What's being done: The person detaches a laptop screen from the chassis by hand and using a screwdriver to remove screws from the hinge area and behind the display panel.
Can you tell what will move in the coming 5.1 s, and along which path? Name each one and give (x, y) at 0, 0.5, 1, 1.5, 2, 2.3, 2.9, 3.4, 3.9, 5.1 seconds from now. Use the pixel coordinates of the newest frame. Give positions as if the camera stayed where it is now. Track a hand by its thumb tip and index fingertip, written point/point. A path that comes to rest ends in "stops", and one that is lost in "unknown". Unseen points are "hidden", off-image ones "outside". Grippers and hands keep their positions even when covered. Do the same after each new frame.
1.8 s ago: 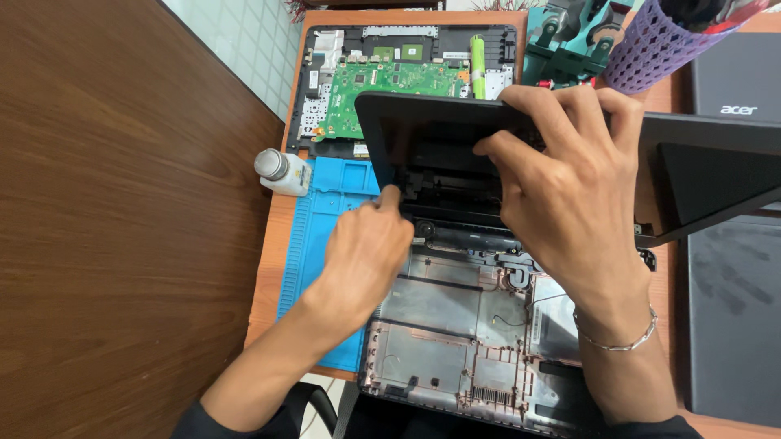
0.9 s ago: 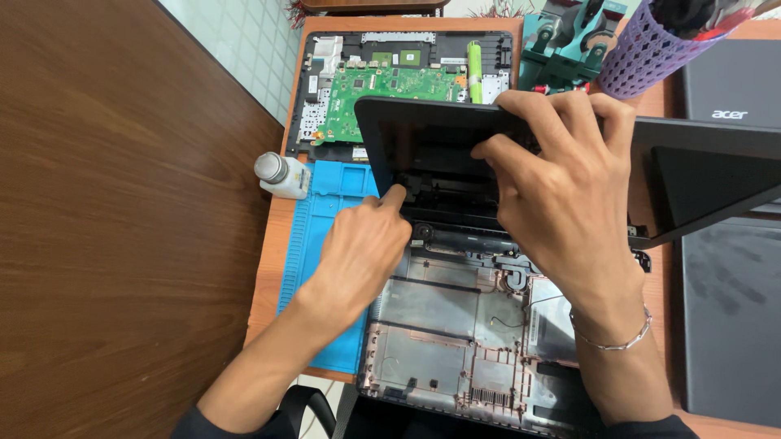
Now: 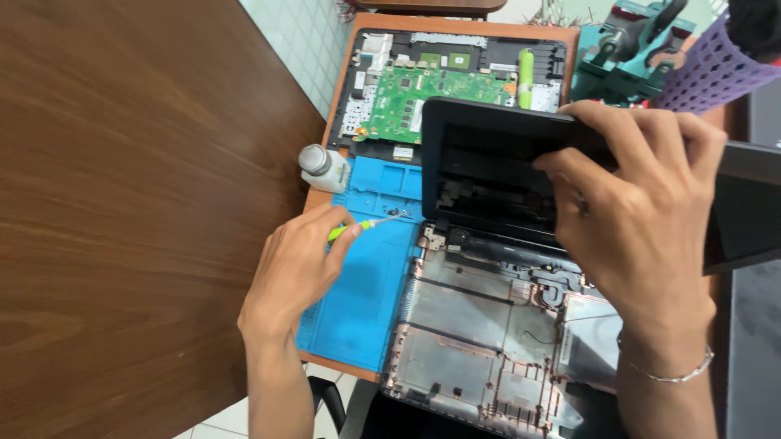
small lime-green screwdriver: (355, 228) (338, 217) (350, 208) (356, 207) (357, 208) (357, 207) (349, 205) (347, 205) (350, 205) (385, 204)
left hand: (357, 229)/(347, 230) (337, 222)/(334, 217) (348, 212)/(347, 202) (354, 211)/(352, 201) (354, 211)/(352, 203) (353, 211)/(351, 203) (346, 207)/(343, 202) (345, 208)/(341, 203) (346, 207)/(343, 205) (374, 209)/(371, 200)
right hand: (564, 170)/(551, 163) (563, 164)/(552, 161) (563, 166)/(552, 159) (564, 168)/(552, 162) (564, 168)/(554, 163) (564, 169)/(555, 164) (561, 172)/(552, 166) (557, 172)/(553, 166) (557, 173)/(551, 167) (522, 202)/(537, 174)

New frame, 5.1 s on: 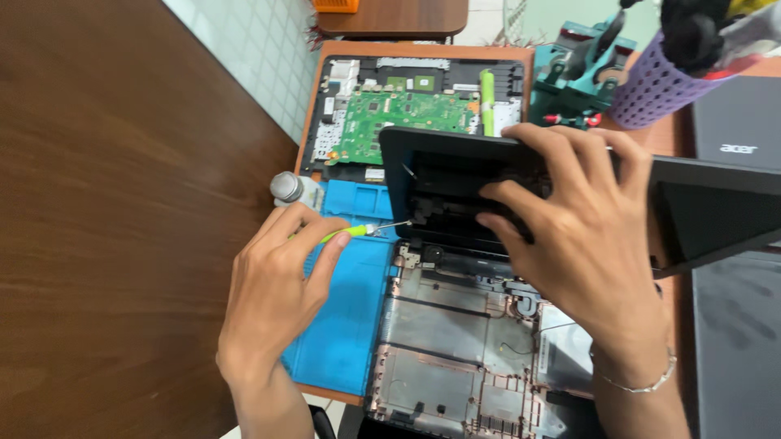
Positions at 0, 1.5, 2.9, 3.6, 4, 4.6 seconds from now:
small lime-green screwdriver: (354, 232) (318, 242) (314, 254) (326, 247) (321, 245) (372, 247)
tiny metal screw: hidden hidden hidden hidden (353, 229) (439, 228)
left hand: (343, 238)/(340, 229) (315, 244)/(314, 242) (314, 251)/(311, 253) (327, 245)/(323, 247) (319, 243)/(316, 246) (361, 246)/(355, 246)
right hand: (483, 220)/(493, 193) (508, 205)/(504, 173) (505, 209)/(512, 187) (501, 211)/(511, 189) (499, 212)/(510, 188) (484, 238)/(490, 199)

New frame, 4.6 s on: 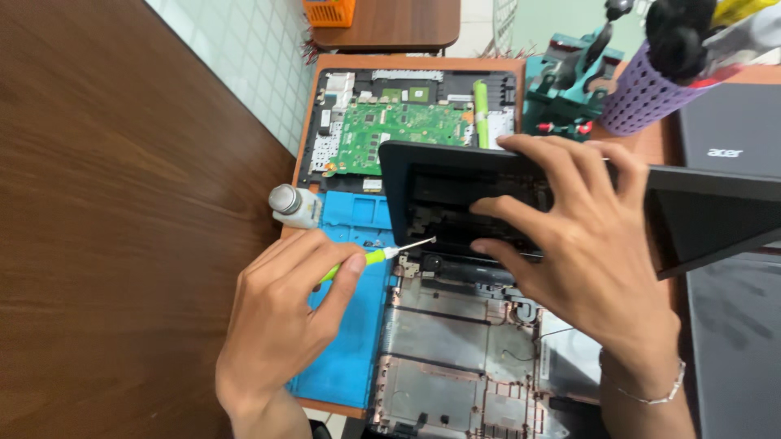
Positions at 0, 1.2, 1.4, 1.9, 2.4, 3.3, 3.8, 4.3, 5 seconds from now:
small lime-green screwdriver: (369, 259) (419, 248) (421, 249) (372, 278) (384, 276) hidden hidden hidden hidden
tiny metal screw: (433, 239) (487, 231) (485, 231) hidden hidden hidden hidden hidden hidden
left hand: (357, 258)/(351, 258) (415, 250)/(407, 248) (423, 257)/(416, 248) (382, 277)/(369, 275) (394, 280)/(382, 276) (397, 276)/(385, 280) (392, 274)/(398, 271) (385, 276)/(388, 272) (388, 279)/(396, 276)
right hand: (478, 248)/(483, 209) (485, 242)/(498, 230) (484, 241)/(496, 227) (486, 241)/(483, 212) stops

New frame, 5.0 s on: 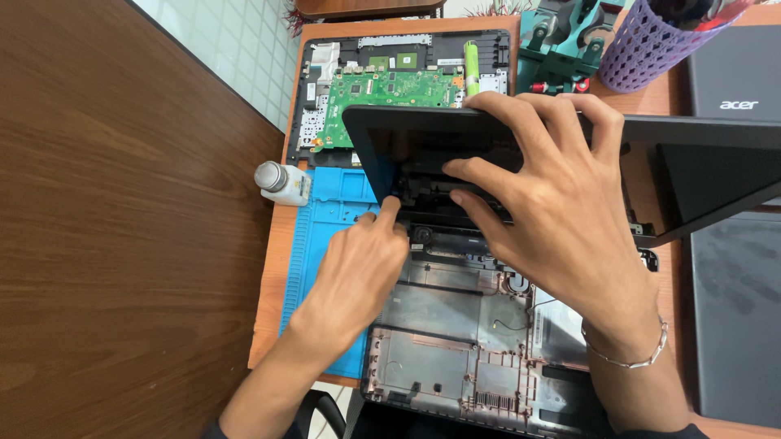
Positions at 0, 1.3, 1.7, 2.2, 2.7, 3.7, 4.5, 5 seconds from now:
left hand: (373, 252)/(381, 249) (372, 253)/(382, 247) (370, 253)/(373, 252) (389, 249)/(379, 243) (375, 254)/(389, 242) stops

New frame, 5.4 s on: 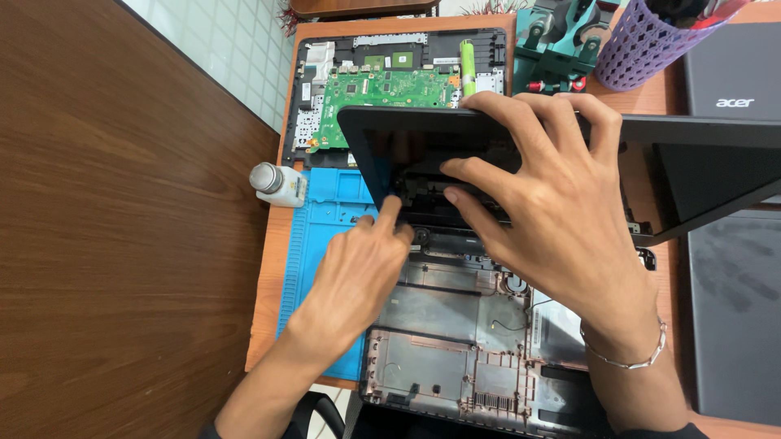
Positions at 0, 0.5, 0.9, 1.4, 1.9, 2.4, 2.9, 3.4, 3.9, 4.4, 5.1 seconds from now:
left hand: (373, 253)/(384, 244) (368, 259)/(382, 249) (370, 258)/(374, 250) (375, 261)/(384, 248) (384, 261)/(386, 255) (368, 265)/(371, 256) (379, 259)/(385, 250) (383, 260)/(383, 258) (373, 261)/(376, 253) (386, 262)/(390, 255) (387, 261)/(390, 254)

